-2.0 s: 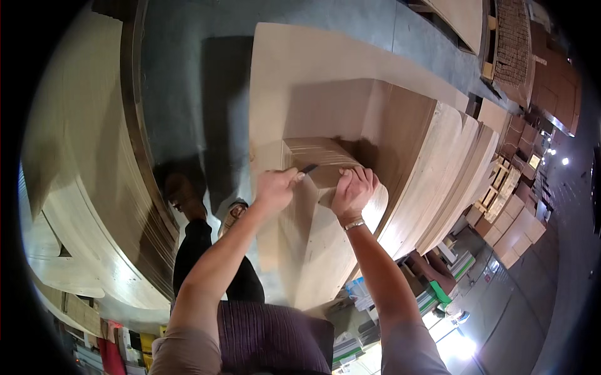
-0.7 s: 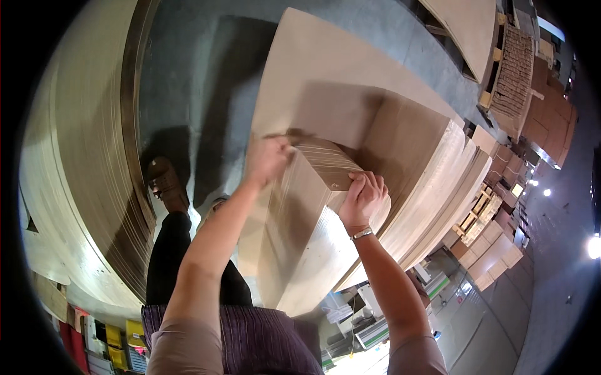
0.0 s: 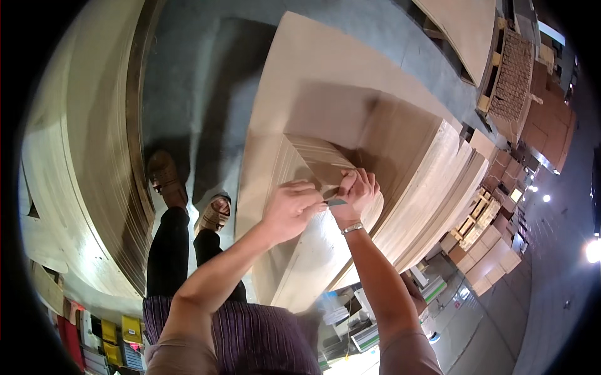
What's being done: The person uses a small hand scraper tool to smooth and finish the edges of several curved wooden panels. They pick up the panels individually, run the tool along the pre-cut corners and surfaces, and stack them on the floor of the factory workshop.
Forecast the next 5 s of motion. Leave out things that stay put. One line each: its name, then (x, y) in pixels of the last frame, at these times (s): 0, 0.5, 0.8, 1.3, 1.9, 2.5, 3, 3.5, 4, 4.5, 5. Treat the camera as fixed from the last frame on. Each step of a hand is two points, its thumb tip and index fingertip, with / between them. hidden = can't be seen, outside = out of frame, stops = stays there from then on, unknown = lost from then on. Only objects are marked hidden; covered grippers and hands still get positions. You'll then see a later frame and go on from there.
small black scraper blade: (332, 202) (306, 157) (307, 156) (284, 133) (286, 135) (314, 179) (283, 138) (289, 135) (292, 142) (292, 161) (296, 152)
left hand: (317, 194)/(311, 193) (292, 157)/(289, 159) (294, 153)/(291, 154) (277, 139)/(280, 133) (278, 144)/(278, 141) (306, 178)/(304, 178) (278, 145)/(276, 141) (280, 141)/(281, 141) (283, 150)/(283, 147) (285, 171)/(284, 168) (286, 161)/(288, 159)

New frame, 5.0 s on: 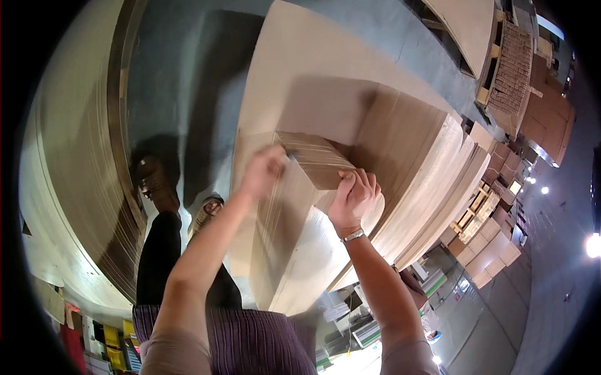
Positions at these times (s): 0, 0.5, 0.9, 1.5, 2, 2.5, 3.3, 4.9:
small black scraper blade: (290, 154) (295, 153) (278, 131) (274, 132) (299, 167) (322, 201) (283, 141) (285, 149)
left hand: (280, 164)/(281, 161) (275, 150)/(276, 147) (272, 138)/(270, 135) (267, 140)/(265, 136) (291, 175)/(287, 172) (305, 217)/(303, 216) (274, 145)/(278, 144) (277, 158)/(274, 159)

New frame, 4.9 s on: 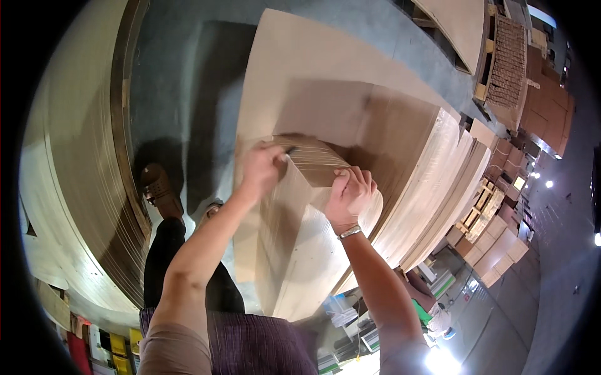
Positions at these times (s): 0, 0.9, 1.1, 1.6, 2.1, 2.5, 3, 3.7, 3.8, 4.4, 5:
small black scraper blade: (288, 151) (300, 178) (290, 153) (257, 282) (194, 245) (199, 251) (206, 231) hidden hidden hidden hidden
left hand: (281, 160)/(278, 160) (295, 180)/(288, 181) (284, 169)/(281, 167) (256, 285)/(251, 288) (196, 253)/(191, 260) (199, 261)/(193, 268) (205, 239)/(204, 245) outside outside unknown
right hand: (342, 174)/(337, 176) (353, 177)/(346, 178) (343, 177)/(338, 177) (342, 167)/(339, 171) (285, 140)/(291, 137) (283, 132)/(286, 132) (263, 140)/(264, 144) (318, 325)/(321, 313) (321, 332)/(326, 320) (312, 365)/(314, 357) (285, 374)/(284, 367)

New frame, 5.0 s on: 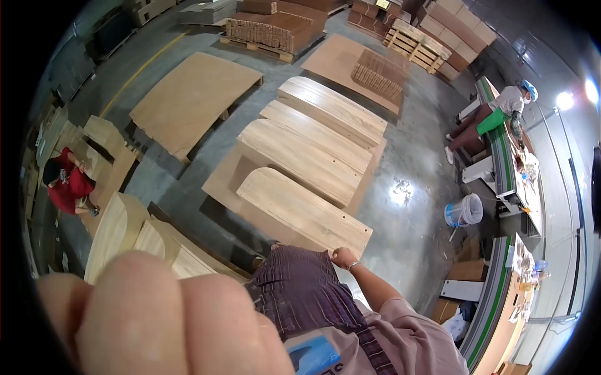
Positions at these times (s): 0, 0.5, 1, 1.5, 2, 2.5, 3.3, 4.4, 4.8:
small black scraper blade: hidden (229, 199) (239, 258) (319, 287) (319, 294) (282, 281) (273, 268) (333, 272) (333, 273)
left hand: (279, 291)/(262, 300) (217, 202)/(209, 199) (242, 254)/(241, 258) (315, 282)/(316, 288) (316, 290)/(316, 296) (281, 283)/(278, 287) (273, 271)/(269, 275) (327, 273)/(330, 276) (328, 277)/(330, 279)
right hand: (330, 259)/(333, 258) (336, 283)/(338, 283) (359, 292)/(360, 292) (407, 290)/(407, 290) (388, 275)/(387, 275) (379, 287)/(380, 287) (371, 288)/(372, 288) (371, 252)/(368, 255) (360, 246)/(356, 246)

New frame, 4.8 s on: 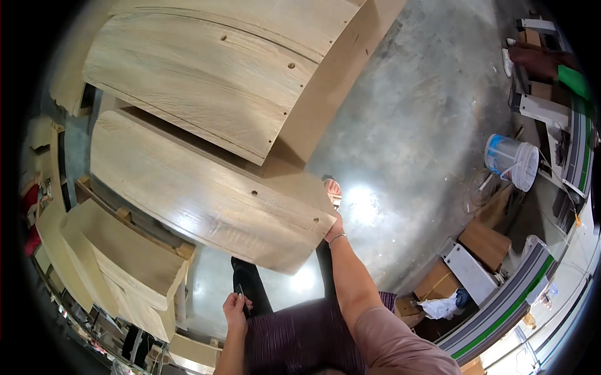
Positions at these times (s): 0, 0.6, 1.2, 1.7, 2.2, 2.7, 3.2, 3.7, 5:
small black scraper blade: (242, 298) (214, 253) (208, 86) stops
stack of curved wooden panels: (202, 195) (202, 195) (202, 195) (202, 195) (171, 177) (198, 207) (223, 219) (218, 218) (204, 211)
left hand: (239, 295)/(242, 300) (217, 254)/(219, 253) (161, 162)/(155, 149) (92, 143)/(98, 146) (94, 134)/(105, 137) (106, 173)/(119, 175) unknown
right hand: (323, 205)/(316, 202) (330, 192)/(316, 190) (332, 215)/(318, 209) (347, 228)/(331, 219) (348, 232)/(334, 227) (365, 232)/(351, 229) (367, 229)/(353, 225) (360, 206)/(339, 205) unknown

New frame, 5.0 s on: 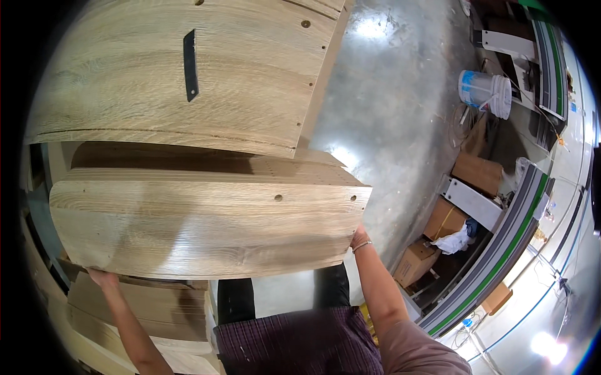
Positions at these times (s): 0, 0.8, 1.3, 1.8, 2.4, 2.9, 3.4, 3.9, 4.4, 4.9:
small black scraper blade: (190, 66) (190, 66) (190, 66) (190, 66) (190, 66) (197, 63) (200, 67) (190, 104) (156, 276) hidden
stack of curved wooden panels: (205, 228) (208, 229) (214, 229) (210, 217) (157, 217) stops
left hand: (88, 259)/(93, 248) (166, 247)/(175, 235) (168, 251)/(177, 235) (169, 255)/(178, 235) (205, 289)/(212, 286) (261, 328)/(262, 326) (264, 327)/(265, 324) (265, 324)/(268, 321) (225, 333)/(226, 325) outside

